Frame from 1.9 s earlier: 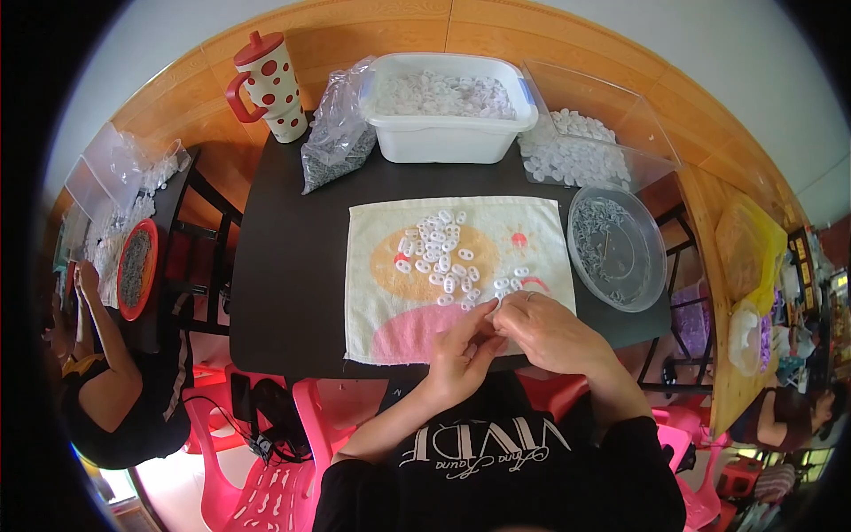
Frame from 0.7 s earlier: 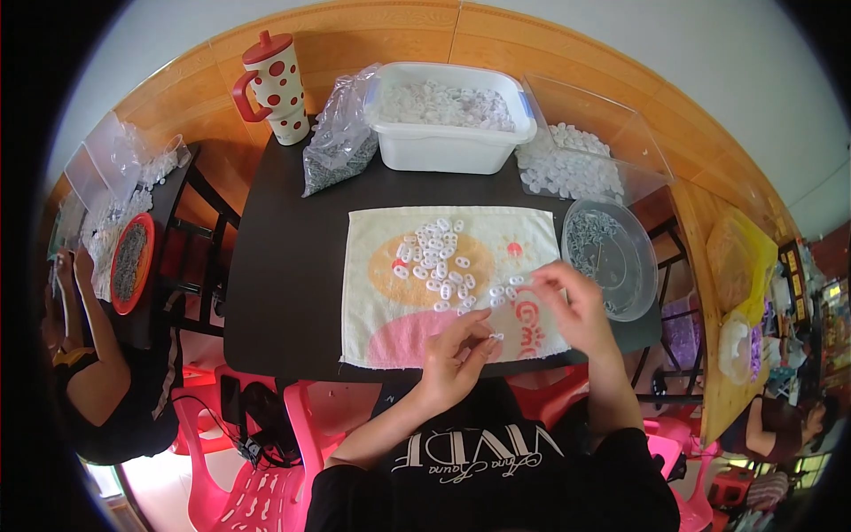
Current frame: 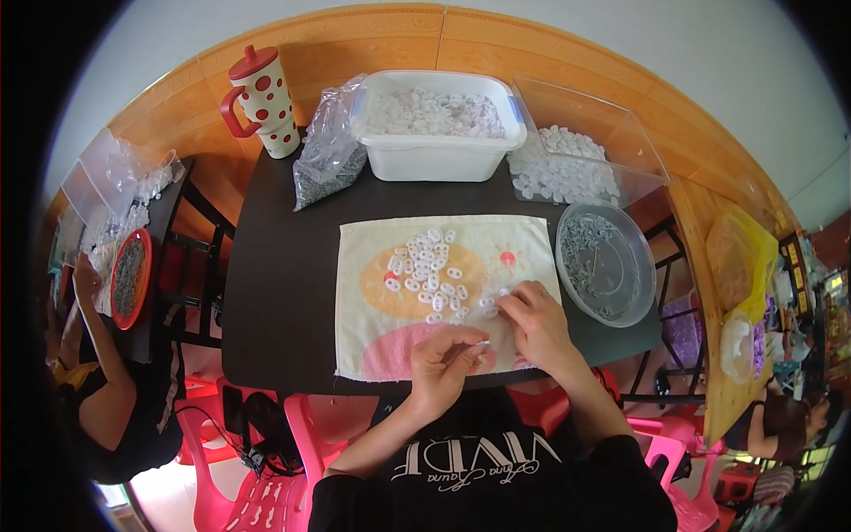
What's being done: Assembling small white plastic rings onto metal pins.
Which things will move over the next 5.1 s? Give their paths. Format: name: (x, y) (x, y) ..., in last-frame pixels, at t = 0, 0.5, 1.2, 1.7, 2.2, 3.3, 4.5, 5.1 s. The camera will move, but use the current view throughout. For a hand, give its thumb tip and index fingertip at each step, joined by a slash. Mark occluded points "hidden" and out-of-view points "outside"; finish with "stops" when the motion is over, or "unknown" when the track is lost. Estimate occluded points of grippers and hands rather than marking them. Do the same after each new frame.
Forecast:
white plastic two-hole ring: (484, 343) (495, 347) (489, 348) (491, 349) (491, 352) (494, 363) hidden hidden
white plastic two-hole ring: (500, 301) (502, 324) (493, 335) (491, 341) (493, 345) (494, 358) hidden hidden
left hand: (478, 348)/(481, 339) (488, 352)/(491, 317) (482, 353)/(488, 326) (486, 354)/(488, 332) (484, 359)/(489, 335) (488, 371)/(487, 348) (469, 363)/(471, 347) (467, 366)/(470, 353)
right hand: (512, 315)/(502, 303) (511, 327)/(504, 319) (501, 336)/(496, 331) (499, 340)/(496, 335) (497, 364)/(496, 336) (498, 361)/(499, 344) (504, 307)/(495, 294) (467, 316)/(466, 308)

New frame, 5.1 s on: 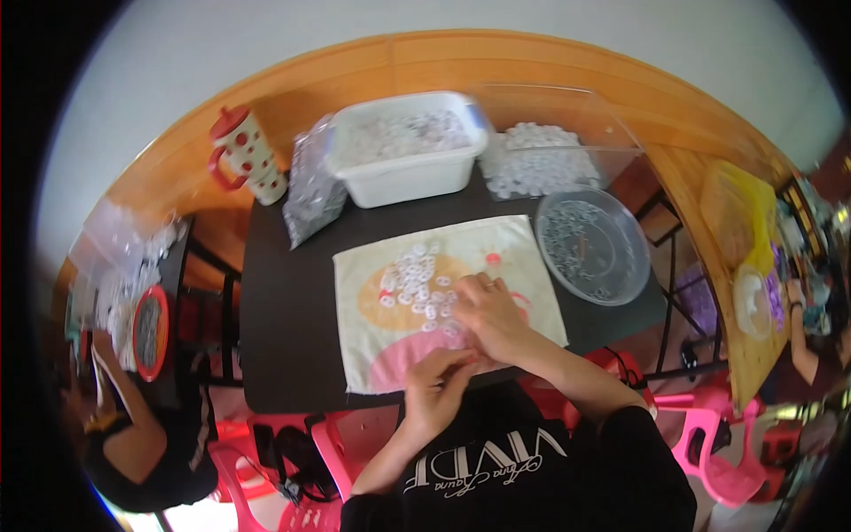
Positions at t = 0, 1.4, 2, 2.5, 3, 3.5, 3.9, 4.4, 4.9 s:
small metal pin: hidden hidden (591, 252) (482, 337) (480, 340) stops
left hand: (468, 366)/(469, 354) (470, 347)/(479, 342) (471, 348)/(476, 343) (474, 349)/(473, 325) stops
right hand: (463, 319)/(461, 313) (590, 277)/(587, 275) (596, 255)/(599, 259) (497, 334)/(493, 330) (491, 337)/(488, 334) (487, 342)/(490, 336) (488, 335)/(477, 325) (481, 339)/(472, 335) (496, 304)/(485, 292)

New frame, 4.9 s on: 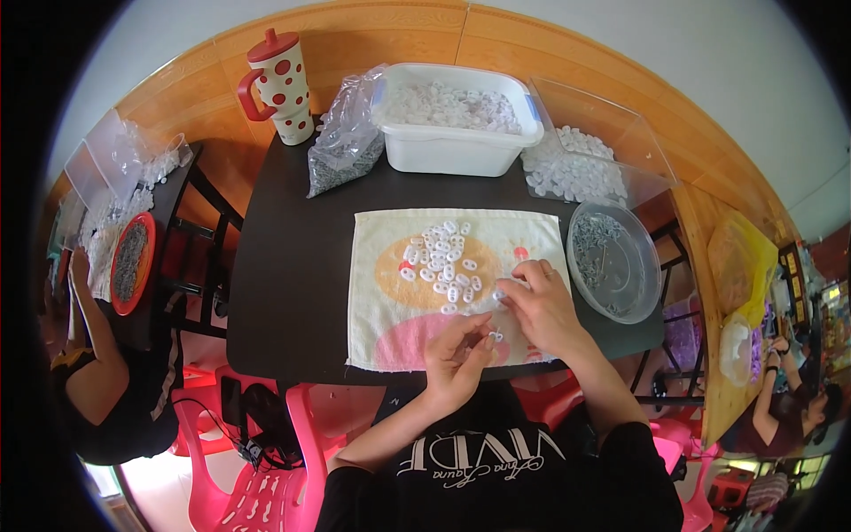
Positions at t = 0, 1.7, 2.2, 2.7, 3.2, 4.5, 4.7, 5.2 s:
white plastic two-hole ring: (497, 336) (495, 336) (497, 337) (497, 337) (502, 344) (501, 343) (503, 350) (509, 410)
white plastic two-hole ring: (499, 295) hidden (520, 314) (517, 316) (508, 329) (502, 338) (503, 345) (510, 407)
left hand: (487, 344)/(489, 317) (484, 343)/(487, 316) (484, 343)/(487, 317) (487, 344)/(492, 315) (492, 348)/(499, 320) (491, 350)/(495, 327) (492, 356)/(497, 335) (508, 407)/(505, 396)
right hand: (516, 298)/(508, 285) (531, 329)/(522, 317) (522, 325)/(523, 312) (521, 321)/(520, 315) (515, 329)/(508, 323) (504, 349)/(505, 327) (504, 354)/(507, 334) (510, 400)/(518, 392)

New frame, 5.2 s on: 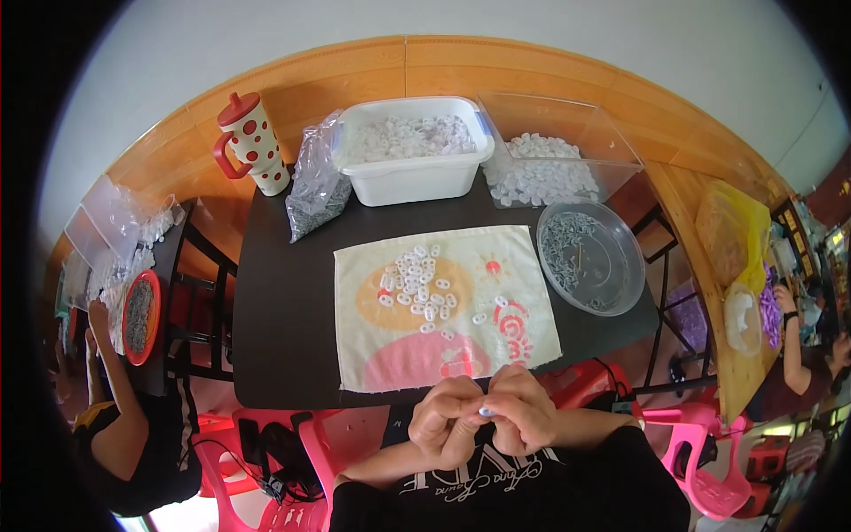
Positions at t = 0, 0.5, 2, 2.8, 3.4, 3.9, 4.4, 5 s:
white plastic two-hole ring: (485, 414) (560, 129) hidden hidden hidden hidden hidden hidden
white plastic two-hole ring: (485, 411) (560, 129) hidden hidden hidden hidden hidden hidden
small metal pin: hidden hidden hidden hidden (512, 322) (509, 305) hidden hidden
left hand: (486, 411)/(480, 401) (483, 378)/(483, 362) (467, 349)/(472, 338) (467, 351)/(472, 340) (470, 349)/(472, 328) (484, 351)/(485, 337) (411, 313)/(412, 300) (421, 297)/(423, 291)
right hand: (487, 405)/(487, 395) (580, 156)/(577, 137) (608, 292)/(607, 287) (612, 284)/(608, 278) (526, 320)/(525, 317) (516, 311)/(515, 312) (514, 324)/(512, 325) (509, 326)/(509, 323)

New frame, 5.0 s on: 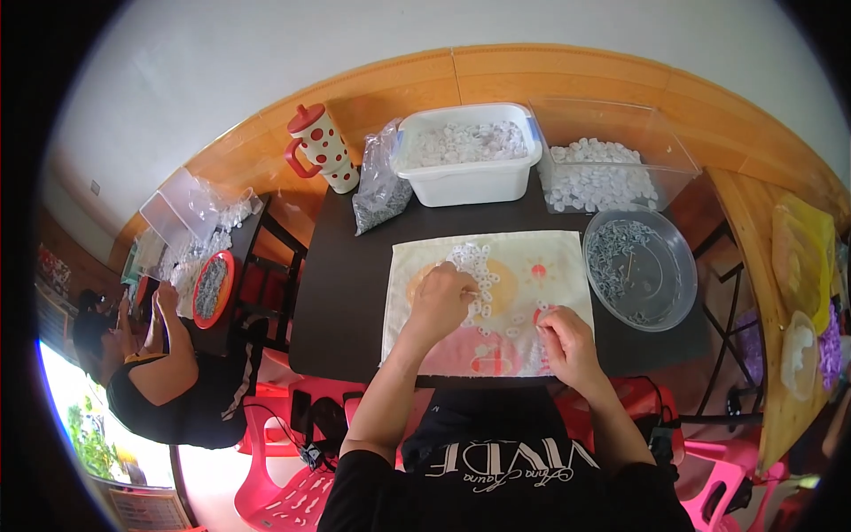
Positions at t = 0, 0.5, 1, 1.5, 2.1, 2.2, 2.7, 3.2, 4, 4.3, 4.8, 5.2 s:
white plastic two-hole ring: hidden (463, 316) (458, 335) (477, 328) (480, 332) (479, 334) (483, 333) (485, 338) (462, 325) (476, 327) (499, 331) (498, 333)
small metal pin: hidden hidden hidden (485, 330) (482, 330) (479, 331) (483, 328) (482, 333) (458, 323) (472, 326) (496, 328) (494, 331)
left hand: (468, 293)/(472, 288) (457, 314)/(458, 306) (449, 338)/(453, 329) (471, 337)/(473, 321) (474, 342)/(476, 327) (474, 343)/(475, 330) (475, 339)/(476, 329) (478, 342)/(478, 330) (454, 330)/(454, 316) (469, 332)/(468, 316) (493, 335)/(495, 318) (491, 338)/(494, 322)
right hand: (547, 329)/(547, 326) (547, 317)/(547, 319) (548, 316)/(545, 319) (498, 327)/(497, 328) (489, 328)/(492, 330) (487, 329)/(491, 332) (493, 328)/(489, 322) (487, 326)/(482, 319) (535, 331)/(527, 322) (530, 336)/(521, 327) (549, 327)/(544, 321) (556, 327)/(546, 319)

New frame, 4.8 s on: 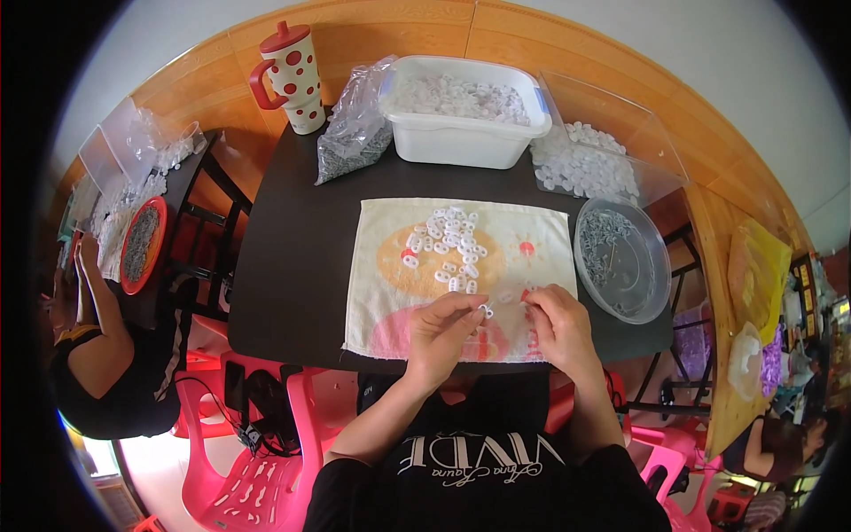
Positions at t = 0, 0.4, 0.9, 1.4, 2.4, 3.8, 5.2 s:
white plastic two-hole ring: (487, 311) (484, 314) (485, 314) (493, 320) (496, 321) (496, 348) hidden
white plastic two-hole ring: hidden hidden (524, 308) (507, 304) (497, 314) (496, 344) hidden
left hand: (479, 315)/(483, 297) (475, 319)/(481, 301) (476, 320)/(482, 302) (485, 326)/(492, 309) (488, 330)/(488, 301) (492, 360)/(490, 341) (496, 376)/(499, 361)
right hand: (535, 311)/(531, 304) (542, 311)/(534, 302) (531, 315)/(527, 306) (512, 300)/(509, 296) (496, 331)/(498, 302) (506, 345)/(507, 330) (524, 302)/(516, 291)

